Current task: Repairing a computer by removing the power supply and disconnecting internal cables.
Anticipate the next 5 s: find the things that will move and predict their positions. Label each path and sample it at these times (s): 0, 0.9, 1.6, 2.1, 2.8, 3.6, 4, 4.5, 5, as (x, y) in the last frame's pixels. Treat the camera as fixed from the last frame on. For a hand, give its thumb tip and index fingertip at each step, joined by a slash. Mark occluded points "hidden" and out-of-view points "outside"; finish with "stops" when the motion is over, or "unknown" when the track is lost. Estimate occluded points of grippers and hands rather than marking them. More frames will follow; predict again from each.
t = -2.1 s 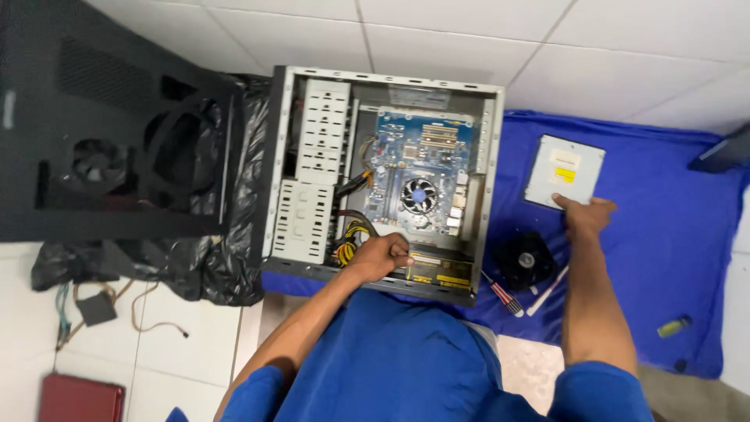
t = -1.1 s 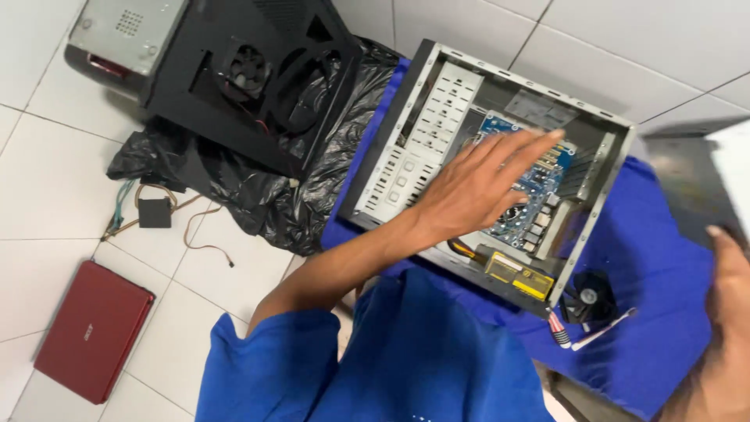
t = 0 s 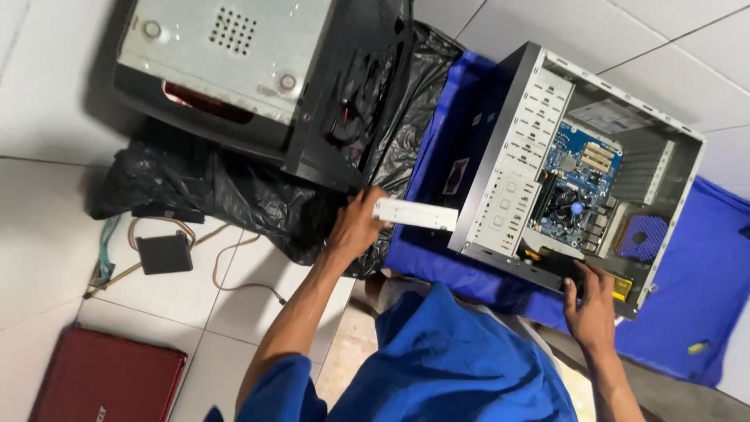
silver optical drive: (416, 215) (422, 209) (408, 210) (416, 210) (416, 211) (432, 210) hidden hidden hidden
open computer case with blue motherboard: (572, 182) (571, 178) (564, 179) (568, 179) (565, 181) (563, 175) (561, 178) (542, 170) (509, 161)
left hand: (379, 222)/(382, 198) (403, 215)/(407, 191) (382, 217)/(388, 193) (391, 213)/(399, 193) (400, 218)/(409, 199) (421, 224)/(437, 200) (417, 218)/(431, 197) (447, 217)/(436, 204) (444, 214)/(425, 202)
right hand: (569, 281)/(579, 261) (564, 269)/(559, 260) (556, 275)/(551, 264) (557, 271)/(552, 266) (555, 269)/(551, 266) (535, 260)/(536, 269) (531, 257)/(531, 264) (545, 263)/(544, 256) (626, 300)/(665, 284)

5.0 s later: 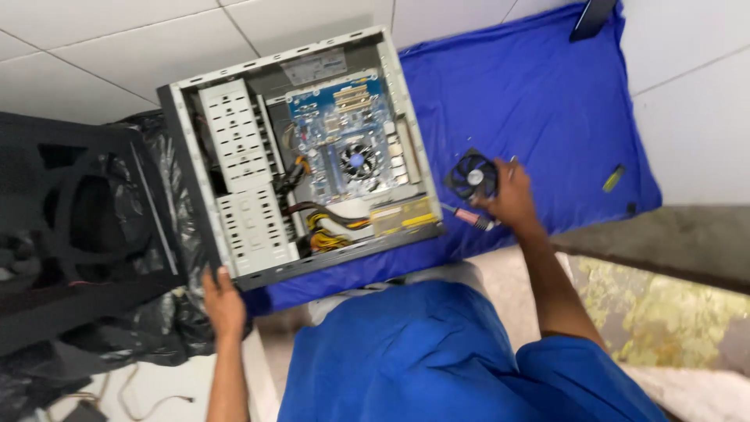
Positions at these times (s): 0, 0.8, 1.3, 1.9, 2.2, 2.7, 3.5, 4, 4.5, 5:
black case fan: (473, 177) (470, 140) (213, 117) (332, 120) (346, 110) (374, 125) (385, 132) (389, 137) stops
red and white handled screwdriver: (469, 217) (469, 217) (469, 217) (469, 217) (469, 217) (469, 217) (469, 217) (464, 203) (482, 218) (488, 213)
left hand: (223, 267)/(214, 264) (428, 211)/(399, 160) (252, 138)/(180, 103) (357, 164)/(326, 145) (344, 168)/(352, 149) (367, 143)/(365, 149) (400, 152)/(394, 153) (396, 151)/(391, 157) (396, 154)/(391, 159) (405, 150)/(399, 154)
right hand: (474, 200)/(496, 159) (514, 158)/(471, 136) (422, 213)/(388, 148) (352, 148)/(347, 95) (353, 164)/(354, 114) (464, 164)/(461, 145) (493, 205)/(504, 191) (467, 222)/(469, 206) (494, 216)/(491, 207) (481, 224)/(481, 215)

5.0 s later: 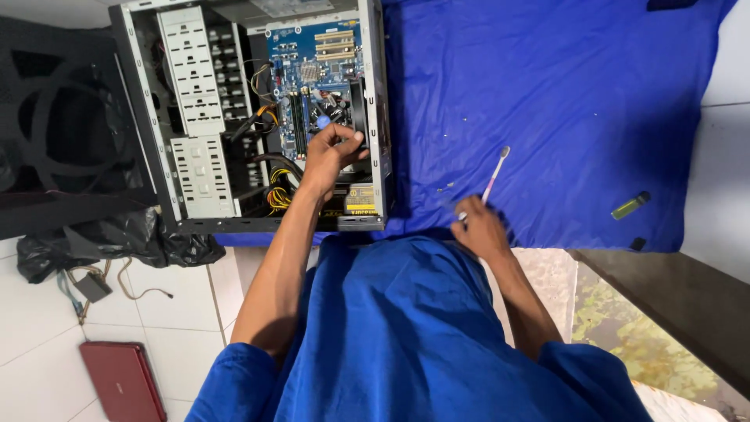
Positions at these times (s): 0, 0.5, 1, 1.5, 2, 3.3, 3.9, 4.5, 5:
red and white handled screwdriver: (464, 216) (439, 176) (403, 146) (429, 150) (394, 147) (409, 173) (411, 169) (437, 160) (448, 161)
left hand: (359, 137)/(355, 139) (366, 139)/(357, 119) (368, 140)/(360, 121) (370, 140)/(354, 109) (370, 144)/(371, 139) (360, 148)/(362, 145) (362, 149)/(364, 145) (362, 139)/(357, 128) (362, 144)/(357, 118)
right hand: (456, 224)/(458, 214) (437, 191)/(442, 187) (410, 159)/(409, 153) (408, 150)/(410, 145) (377, 146)/(376, 139) (416, 188)/(404, 167) (418, 184)/(406, 165) (441, 176)/(436, 156) (454, 170)/(446, 157)

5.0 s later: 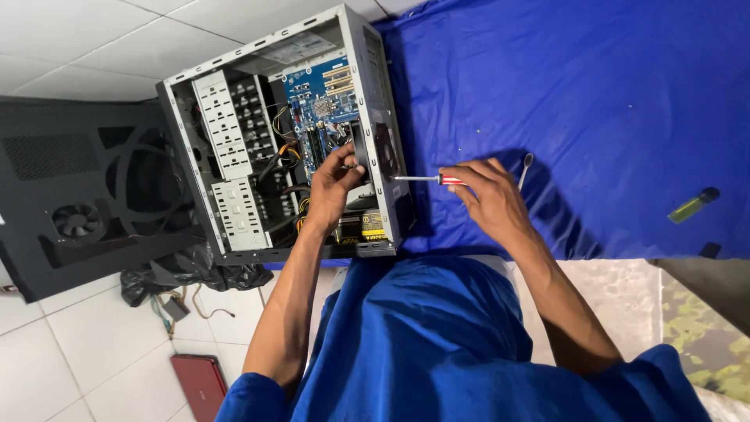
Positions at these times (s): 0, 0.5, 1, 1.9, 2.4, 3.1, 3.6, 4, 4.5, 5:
red and white handled screwdriver: (441, 179) (445, 170) (453, 164) (431, 165) (449, 145) (404, 156) (414, 157) (404, 170) stops
left hand: (362, 169)/(356, 146) (364, 167)/(354, 140) (364, 167)/(355, 143) (369, 172)/(355, 143) (369, 171)/(355, 141) (372, 166)/(356, 138) (355, 169)/(342, 145) (364, 177)/(352, 151) (370, 183)/(357, 156) (370, 181)/(357, 160)
right hand: (451, 187)/(439, 174) (453, 177)/(443, 164) (462, 172)/(455, 158) (442, 175)/(445, 161) (418, 163)/(420, 154) (391, 171)/(397, 154) (399, 172)/(406, 158) (392, 183)/(400, 166) (388, 187)/(396, 170) (385, 184)/(397, 174)

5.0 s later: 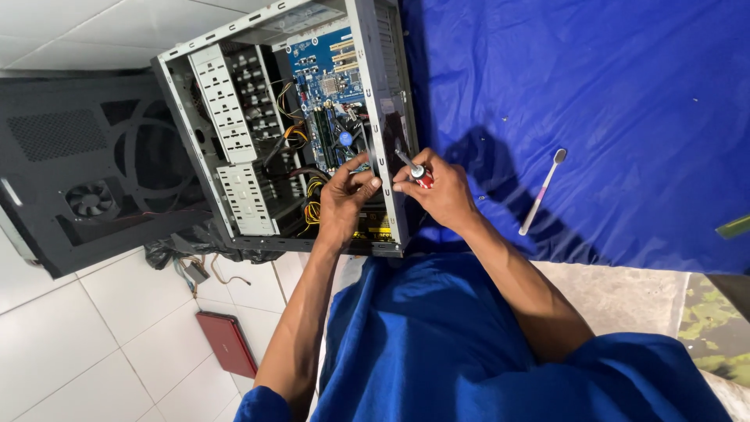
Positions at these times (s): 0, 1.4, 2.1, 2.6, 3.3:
black case fan: (370, 148) (385, 148) stops
red and white handled screwdriver: (416, 171) (434, 165) (426, 161) (424, 162) (442, 155)
left hand: (380, 183)/(368, 157) (393, 188)/(384, 166) (416, 197)/(389, 165) (395, 185)/(388, 163) (394, 187)/(388, 166)
right hand: (396, 187)/(409, 178) (406, 187)/(422, 185) (417, 186)/(417, 175) (416, 191)/(415, 174) (420, 183)/(432, 163)

